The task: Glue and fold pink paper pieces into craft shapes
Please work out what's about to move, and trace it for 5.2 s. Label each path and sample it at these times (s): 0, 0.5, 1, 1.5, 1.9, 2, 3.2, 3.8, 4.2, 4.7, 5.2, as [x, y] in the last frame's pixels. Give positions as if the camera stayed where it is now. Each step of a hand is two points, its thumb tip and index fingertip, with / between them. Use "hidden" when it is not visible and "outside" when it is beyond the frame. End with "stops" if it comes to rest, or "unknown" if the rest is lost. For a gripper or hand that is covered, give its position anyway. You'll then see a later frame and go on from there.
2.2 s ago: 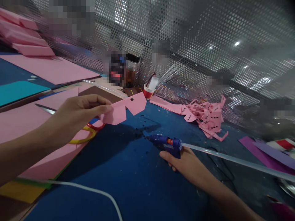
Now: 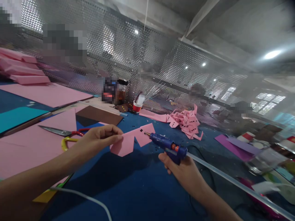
notched pink paper piece: [132, 138] [132, 138] [133, 138] [140, 148] [149, 155] [149, 158] [135, 148] stops
blue hot glue gun: [170, 146] [170, 147] [168, 148] [181, 139] [182, 139] [179, 140] [172, 162] stops
left hand: [125, 136]/[122, 140] [125, 136]/[122, 140] [125, 136]/[122, 140] [132, 146]/[127, 148] [150, 152]/[146, 151] [156, 154]/[151, 155] [144, 142]/[138, 147] stops
right hand: [159, 153]/[165, 165] [159, 155]/[164, 162] [159, 156]/[163, 164] [169, 145]/[168, 148] [168, 147]/[170, 149] [167, 147]/[168, 149] [163, 169]/[172, 176] [164, 171]/[171, 176] [163, 171]/[170, 175] [163, 172]/[171, 177] [163, 173]/[172, 178]

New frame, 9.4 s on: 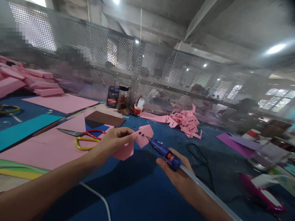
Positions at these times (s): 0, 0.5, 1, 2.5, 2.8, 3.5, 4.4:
notched pink paper piece: [133, 141] [133, 140] [132, 138] [108, 132] [108, 132] [109, 133] [113, 139]
blue hot glue gun: [166, 155] [167, 155] [166, 155] [152, 135] [153, 135] [155, 132] [152, 139]
left hand: [139, 135]/[135, 140] [138, 135]/[135, 140] [137, 134]/[135, 137] [112, 127]/[109, 131] [113, 127]/[110, 131] [115, 126]/[111, 132] [120, 132]/[116, 138]
right hand: [159, 158]/[163, 163] [160, 159]/[166, 166] [158, 161]/[163, 166] [148, 140]/[150, 142] [148, 140]/[150, 142] [149, 138]/[153, 142] [142, 147]/[147, 155]

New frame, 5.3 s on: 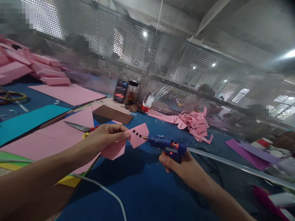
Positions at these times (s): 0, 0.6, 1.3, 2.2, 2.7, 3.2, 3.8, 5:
notched pink paper piece: [125, 140] [125, 140] [126, 140] [126, 140] [126, 140] [126, 141] [125, 140] [149, 158]
blue hot glue gun: [170, 146] [168, 147] [167, 147] [165, 148] [166, 147] [168, 147] [166, 148] [189, 144]
left hand: [132, 134]/[127, 139] [132, 134]/[128, 138] [133, 134]/[129, 139] [134, 135]/[130, 139] [133, 134]/[129, 139] [133, 135]/[129, 140] [132, 133]/[129, 139] [159, 154]/[151, 157]
right hand: [159, 155]/[163, 163] [158, 156]/[161, 162] [157, 156]/[160, 161] [156, 157]/[160, 164] [156, 157]/[162, 163] [158, 155]/[161, 161] [156, 157]/[160, 164] [174, 152]/[175, 152]

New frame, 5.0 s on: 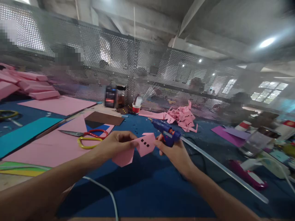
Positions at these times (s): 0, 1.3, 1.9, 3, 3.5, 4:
notched pink paper piece: [135, 147] [146, 131] stops
blue hot glue gun: [167, 131] [168, 140] [155, 148] stops
left hand: [141, 142]/[137, 147] [137, 136]/[134, 137] stops
right hand: [154, 139]/[157, 140] [159, 144]/[163, 147] [152, 154]/[161, 157] [151, 155]/[161, 159] stops

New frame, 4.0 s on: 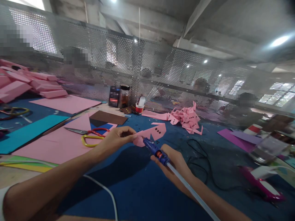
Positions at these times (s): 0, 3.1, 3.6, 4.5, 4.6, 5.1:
notched pink paper piece: [149, 134] [129, 125] [136, 130] [140, 135] stops
blue hot glue gun: [157, 152] [176, 141] [163, 141] [150, 150] stops
left hand: [139, 136]/[138, 138] [120, 130]/[117, 131] [125, 135]/[123, 137] [128, 139]/[127, 142] stops
right hand: [153, 156]/[166, 161] [169, 147]/[172, 153] [153, 149]/[157, 155] [143, 155]/[152, 158] stops

